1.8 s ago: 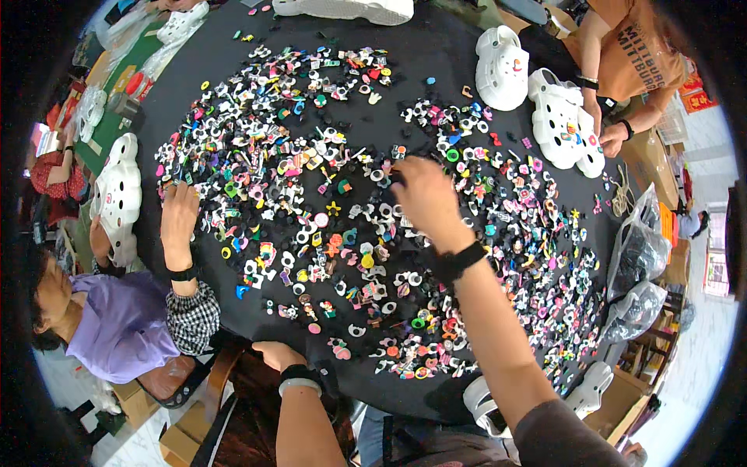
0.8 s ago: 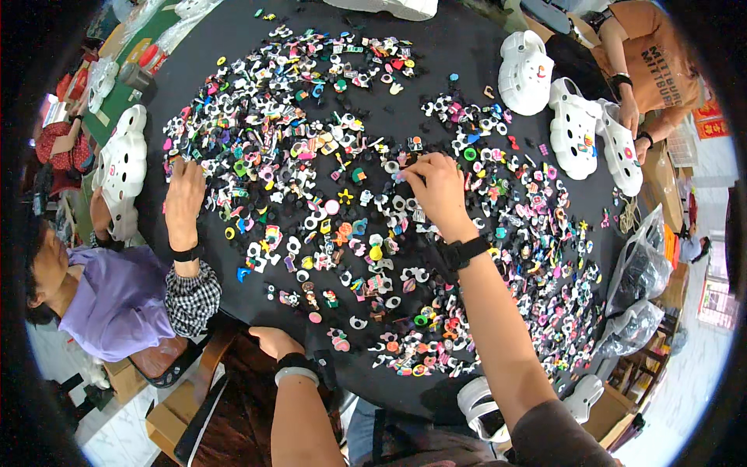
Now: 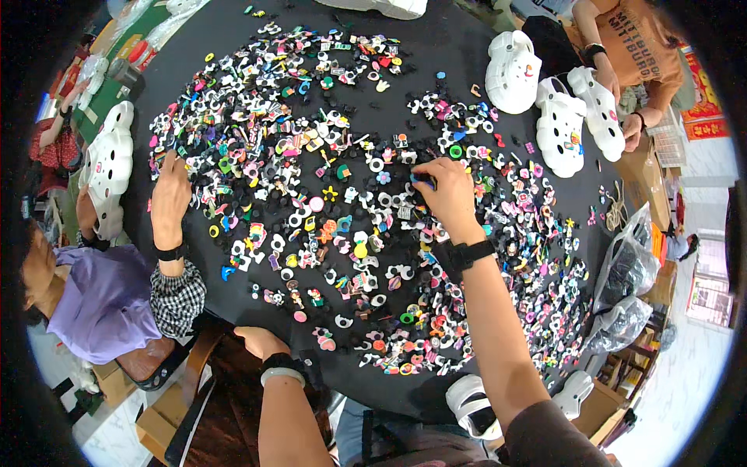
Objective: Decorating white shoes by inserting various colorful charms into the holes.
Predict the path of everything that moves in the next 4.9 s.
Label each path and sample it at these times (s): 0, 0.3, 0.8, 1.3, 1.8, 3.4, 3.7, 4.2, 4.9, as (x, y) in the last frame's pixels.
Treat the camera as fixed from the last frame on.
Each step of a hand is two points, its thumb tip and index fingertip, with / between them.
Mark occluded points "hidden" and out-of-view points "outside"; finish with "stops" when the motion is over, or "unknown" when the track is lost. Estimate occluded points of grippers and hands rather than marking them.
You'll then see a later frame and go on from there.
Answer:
right hand: (419, 183)/(418, 168) (424, 189)/(425, 178) (427, 201)/(424, 202) (387, 184)/(383, 176) (451, 137)/(455, 128) (474, 124)/(479, 118) (438, 153)/(435, 147) (472, 191)/(470, 188) (407, 202)/(403, 191)

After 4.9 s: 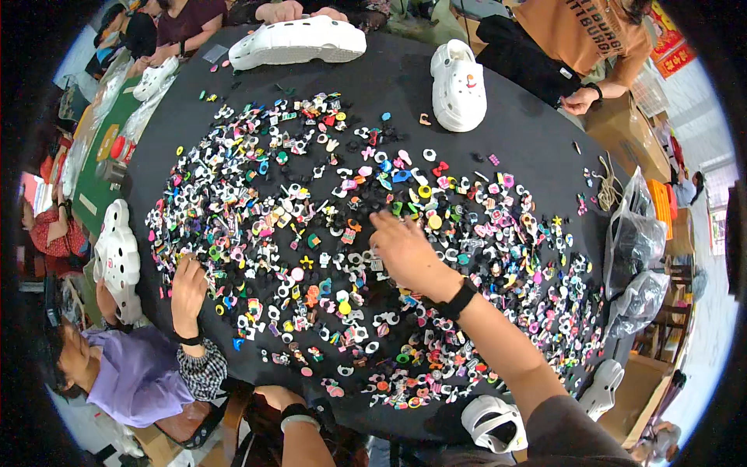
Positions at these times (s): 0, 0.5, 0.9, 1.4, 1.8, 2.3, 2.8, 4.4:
left hand: (254, 390)/(274, 387) (256, 384)/(277, 382) (258, 382)/(279, 382) (259, 383)/(282, 380) (255, 384)/(276, 381) (252, 388)/(274, 382) (265, 381)/(288, 379) (269, 383)/(284, 379)
right hand: (385, 250)/(381, 240) (353, 298)/(349, 292) (345, 266)/(342, 256) (314, 413)/(299, 405) outside outside (284, 297)/(250, 281) (302, 187)/(300, 162)

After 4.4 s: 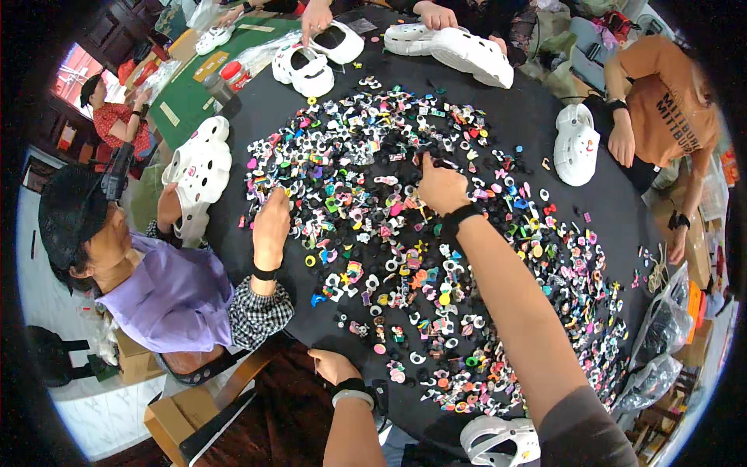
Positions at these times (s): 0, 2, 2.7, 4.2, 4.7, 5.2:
white clog with orange dinosaur charm: (500, 442) (500, 442) (500, 442) (500, 442) (514, 433) (501, 454)
left hand: (309, 352)/(321, 353) (307, 331)/(322, 327) (406, 386)/(407, 382) (478, 464)/(486, 457) (499, 447)/(499, 431) outside/(493, 454)
right hand: (428, 179)/(430, 156) outside outside (518, 462)/(528, 457) outside/(527, 460) (514, 462)/(524, 458)

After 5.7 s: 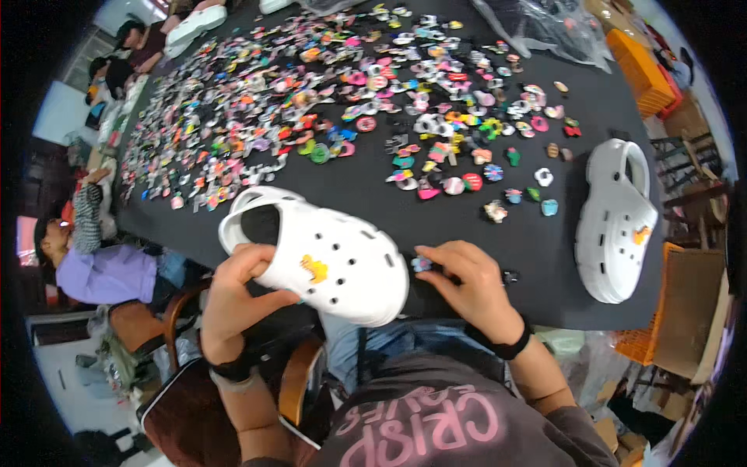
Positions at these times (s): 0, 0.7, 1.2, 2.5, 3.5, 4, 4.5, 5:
white clog with orange dinosaur charm: (317, 257) (319, 258) (317, 262) (321, 255) (319, 254) (318, 259) (331, 263) (309, 253)
light blue flower charm with pink center: (421, 264) (430, 270) (423, 270) (525, 150) (546, 153) stops
turquoise flip-flop charm: (549, 207) (549, 207) (549, 207) (549, 207) (560, 246) (658, 267) (656, 238) (642, 229)
left hand: (296, 300)/(280, 259) (297, 302)/(282, 262) (285, 304)/(272, 269) (296, 296)/(282, 253) (267, 259)/(282, 246) (270, 246)/(271, 228) (245, 266)/(253, 241) (209, 277)/(221, 272)
right hand: (424, 278)/(423, 250) (423, 288)/(441, 271) (415, 287)/(428, 268) (528, 165)/(529, 138) (566, 250)/(566, 240) (648, 269)/(650, 255) (650, 238)/(644, 225) (635, 230)/(627, 215)

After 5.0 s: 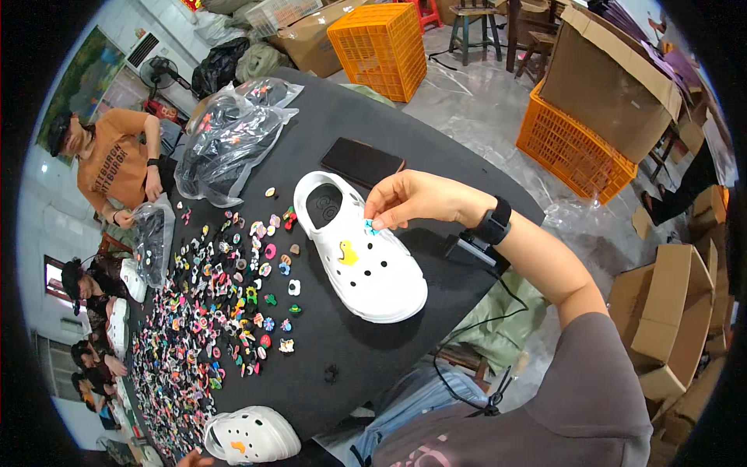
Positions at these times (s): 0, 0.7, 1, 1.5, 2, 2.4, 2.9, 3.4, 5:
white clog with yellow dinosaur charm: (361, 249) (365, 252) (371, 250) (364, 251) (370, 242) (362, 247) (355, 244) (342, 260) (340, 255)
turquoise flip-flop charm: (370, 226) (376, 226) (383, 236) (388, 251) (390, 250) (378, 246) (364, 241) (352, 236) hidden
left hand: (195, 465)/(205, 463) (342, 233)/(329, 210) (367, 237)/(353, 237) (368, 262)/(362, 251) (384, 250)/(379, 245) (371, 252)/(369, 244) (345, 235)/(346, 228) (306, 227)/(313, 233) (245, 451)/(245, 449)
right hand: (374, 229)/(365, 224) (384, 221)/(374, 221) (392, 233)/(381, 231) (398, 255)/(391, 245) (403, 250)/(402, 240) (387, 252)/(377, 212) (363, 234)/(368, 208) (370, 242)/(355, 221) (331, 363)/(301, 337)

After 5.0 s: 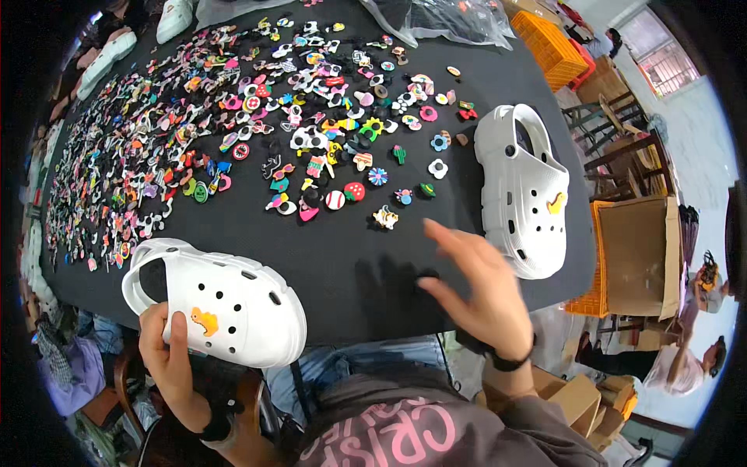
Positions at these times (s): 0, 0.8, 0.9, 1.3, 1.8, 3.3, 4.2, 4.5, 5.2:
blue and green Luigi figure charm: (420, 283) (420, 283) (420, 283) (420, 283) (420, 283) (420, 283) (425, 267) (426, 267) (419, 264)
white and orange cat charm: (385, 218) (404, 226) stops
left hand: (178, 317)/(176, 312) (174, 313)/(176, 309) (172, 311)/(173, 307) (168, 311)/(170, 305) (164, 311)/(165, 306) (156, 316)/(159, 314) (162, 318)/(166, 324) stops
right hand: (454, 278)/(461, 230) (408, 236)/(410, 211) (408, 239)/(407, 211) (418, 249)/(413, 214) (443, 265)/(440, 237) (435, 282)/(450, 255) (433, 278)/(428, 258) (430, 284)/(433, 255) (425, 285)/(431, 258)

